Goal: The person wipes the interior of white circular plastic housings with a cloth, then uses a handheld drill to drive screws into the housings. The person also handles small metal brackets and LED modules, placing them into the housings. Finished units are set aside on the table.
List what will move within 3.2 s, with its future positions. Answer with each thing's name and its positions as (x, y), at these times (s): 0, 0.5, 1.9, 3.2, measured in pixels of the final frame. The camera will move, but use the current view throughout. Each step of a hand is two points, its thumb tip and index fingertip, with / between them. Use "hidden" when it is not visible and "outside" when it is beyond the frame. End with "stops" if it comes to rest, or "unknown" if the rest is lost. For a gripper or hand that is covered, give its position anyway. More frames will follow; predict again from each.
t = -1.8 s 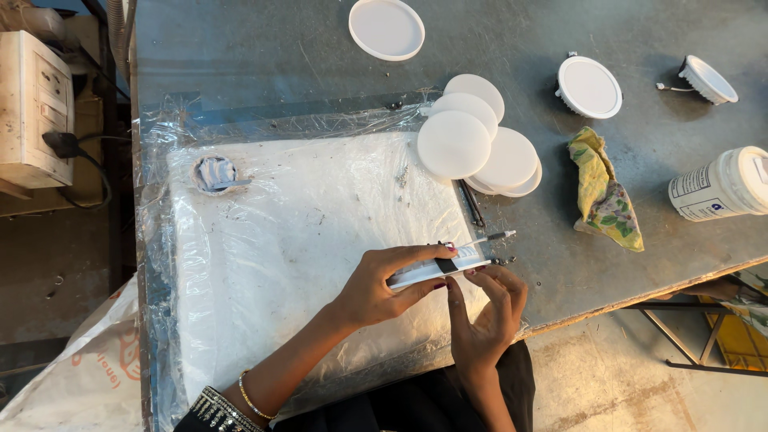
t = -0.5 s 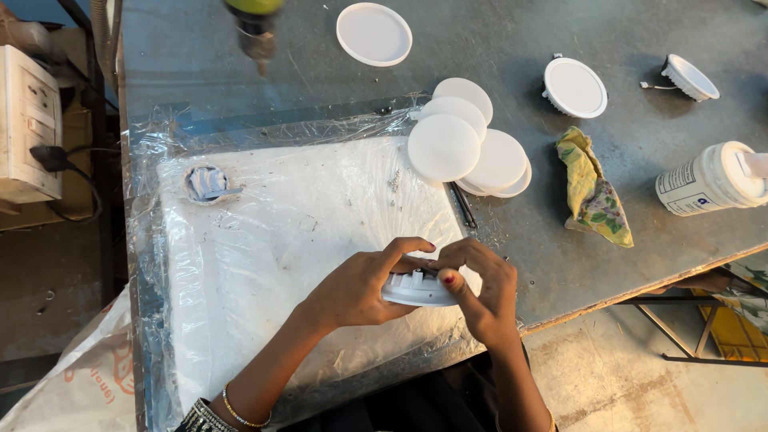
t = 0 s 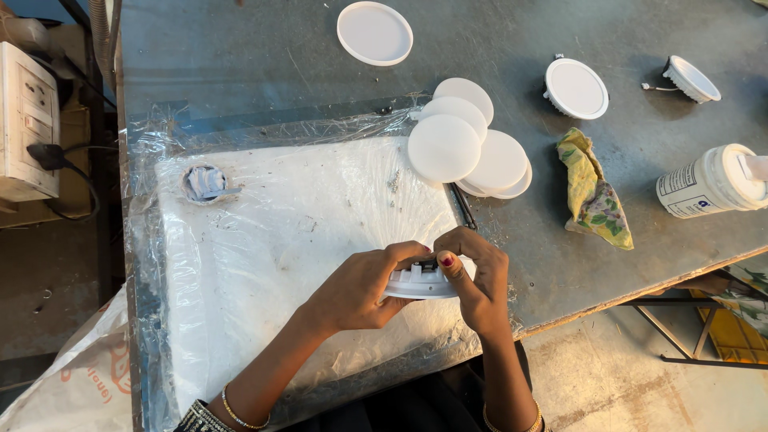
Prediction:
white round downlight housing with black clips: (422, 281) (426, 283) (421, 298) (423, 296)
left hand: (417, 301)/(423, 249) (416, 302)/(432, 280) (415, 314)/(443, 282) (420, 314)/(447, 290)
right hand: (441, 254)/(439, 259) (438, 248)/(437, 257) (443, 265)/(440, 272) (460, 237)/(457, 232)

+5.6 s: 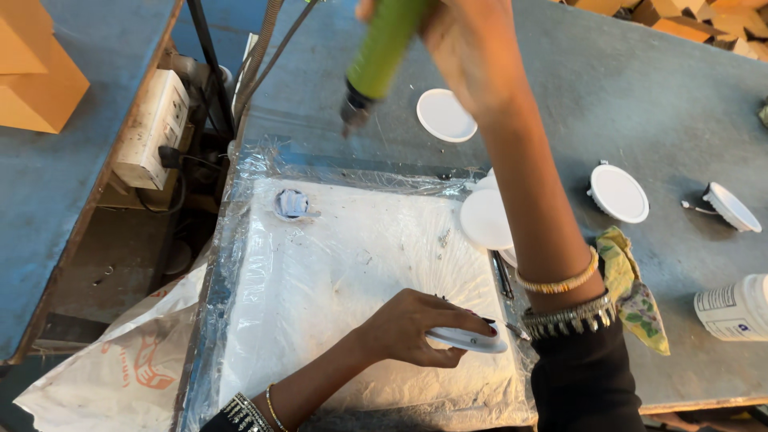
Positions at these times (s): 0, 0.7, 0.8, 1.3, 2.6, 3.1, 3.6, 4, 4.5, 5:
white round downlight housing with black clips: (466, 337) (458, 330) (458, 332) (457, 332) (439, 272) (443, 269) (450, 300) (446, 301) (447, 306) (441, 294)
green electric screwdriver drill: (390, 38) (646, 366) (642, 363) (638, 358) (660, 89) (604, 100) (556, 110) (523, 116) stops
left hand: (461, 353)/(488, 332) (458, 349)/(488, 322) (459, 351)/(488, 322) (460, 352)/(490, 326) (415, 247)/(414, 227) (437, 277)/(389, 224) (447, 317)/(463, 251) (444, 312)/(454, 280) (448, 314)/(461, 287) (441, 308)/(453, 280)
right hand: outside (724, 418)/(697, 334) (732, 409)/(677, 337) (721, 423)/(671, 339) (593, 186)/(625, 166) (470, 295)/(478, 261) (450, 323)/(457, 283) (462, 270)/(458, 282) (477, 328)/(479, 319) (423, 329)/(427, 319)

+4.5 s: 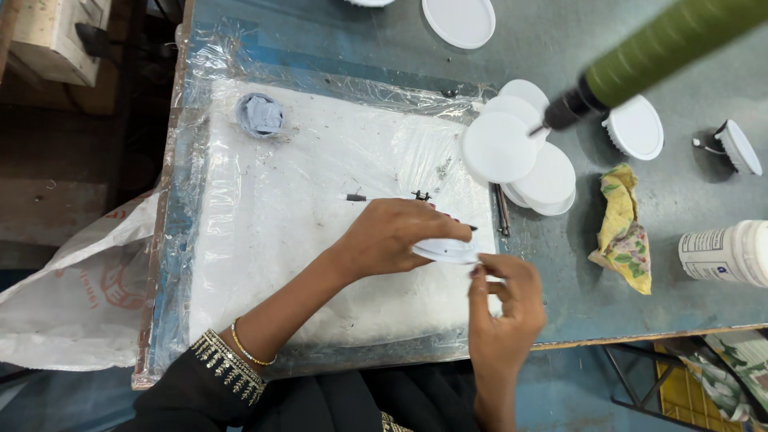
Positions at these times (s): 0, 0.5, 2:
left hand: (445, 256)/(465, 229) (438, 249)/(456, 220) (444, 263)/(483, 241)
right hand: (477, 273)/(481, 263) (413, 266)/(419, 255) (466, 264)/(463, 252)

